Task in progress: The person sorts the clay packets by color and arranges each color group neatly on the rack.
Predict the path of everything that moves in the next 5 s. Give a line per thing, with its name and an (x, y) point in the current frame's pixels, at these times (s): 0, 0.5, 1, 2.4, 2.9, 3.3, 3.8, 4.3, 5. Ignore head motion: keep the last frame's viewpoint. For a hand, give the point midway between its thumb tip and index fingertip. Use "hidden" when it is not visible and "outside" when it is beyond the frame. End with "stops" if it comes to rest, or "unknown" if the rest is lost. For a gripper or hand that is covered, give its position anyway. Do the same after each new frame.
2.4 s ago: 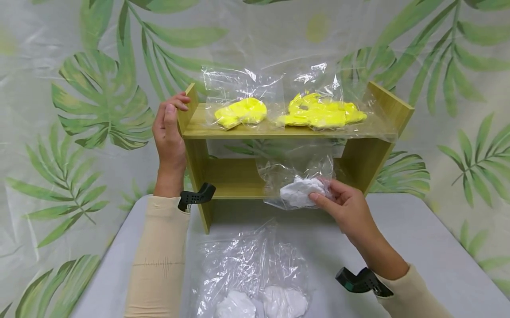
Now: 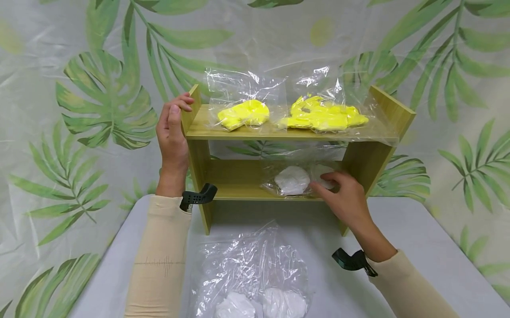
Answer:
right hand: (318, 181) (324, 200) (320, 222) (305, 274) (301, 284) (303, 288) (302, 296) (304, 292) (299, 288)

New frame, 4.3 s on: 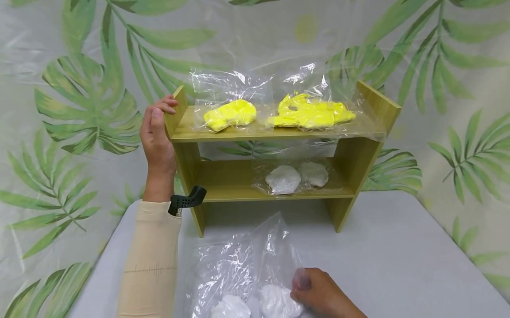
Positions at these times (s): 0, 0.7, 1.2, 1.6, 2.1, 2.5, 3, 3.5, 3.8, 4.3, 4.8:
white clay packet in clear bag: (280, 300) (281, 294) (281, 296) (282, 284) (282, 278) (279, 282) (271, 300) (270, 304) (271, 303) (274, 275) (272, 230)
right hand: (298, 291) (293, 287) (291, 286) (294, 278) (295, 273) (294, 277) (288, 291) (287, 296) (288, 295) (293, 269) (290, 227)

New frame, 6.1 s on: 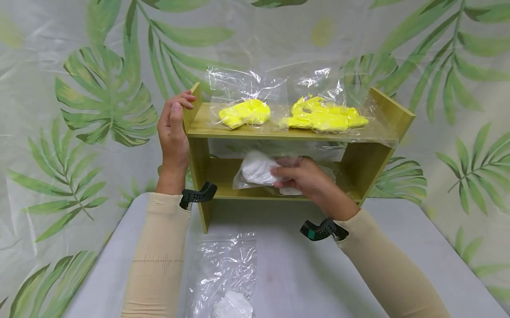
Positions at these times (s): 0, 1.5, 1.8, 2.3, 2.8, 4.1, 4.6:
white clay packet in clear bag: (260, 169) (267, 176) (268, 177) (271, 178) stops
right hand: (276, 169) (287, 176) (287, 179) (289, 179) (302, 174) (301, 203) (289, 232)

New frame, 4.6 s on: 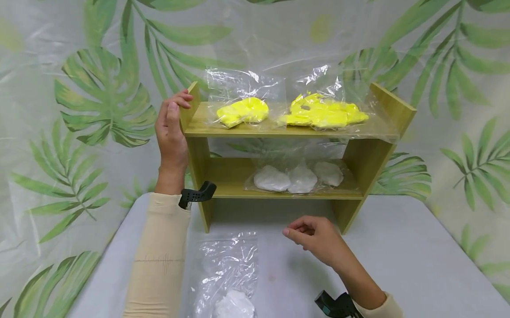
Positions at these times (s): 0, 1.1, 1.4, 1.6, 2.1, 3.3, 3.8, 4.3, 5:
right hand: (290, 231) (258, 292) (254, 303) (253, 304) (251, 305) (246, 309) unknown

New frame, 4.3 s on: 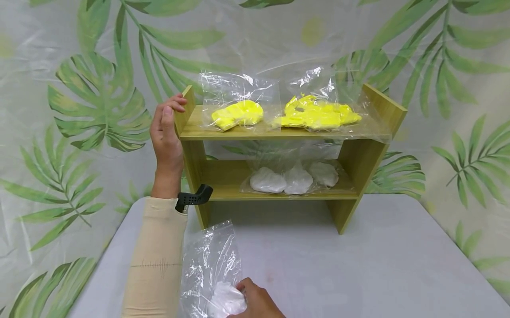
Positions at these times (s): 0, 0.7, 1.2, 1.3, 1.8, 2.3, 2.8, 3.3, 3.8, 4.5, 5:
white clay packet in clear bag: (227, 300) (229, 300) (235, 295) (238, 294) (255, 287) (276, 268) (279, 245) (273, 217) (258, 192) (233, 175) (226, 172)
right hand: (236, 303) (238, 308) (242, 298) (244, 295) (259, 285) (277, 269) (278, 246) (273, 217) (259, 193) (238, 175) (236, 173)

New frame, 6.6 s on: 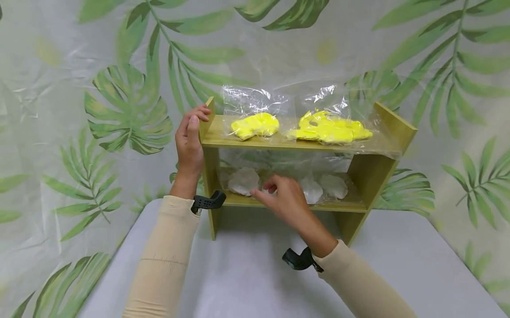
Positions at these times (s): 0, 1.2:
right hand: (261, 192) (319, 204)

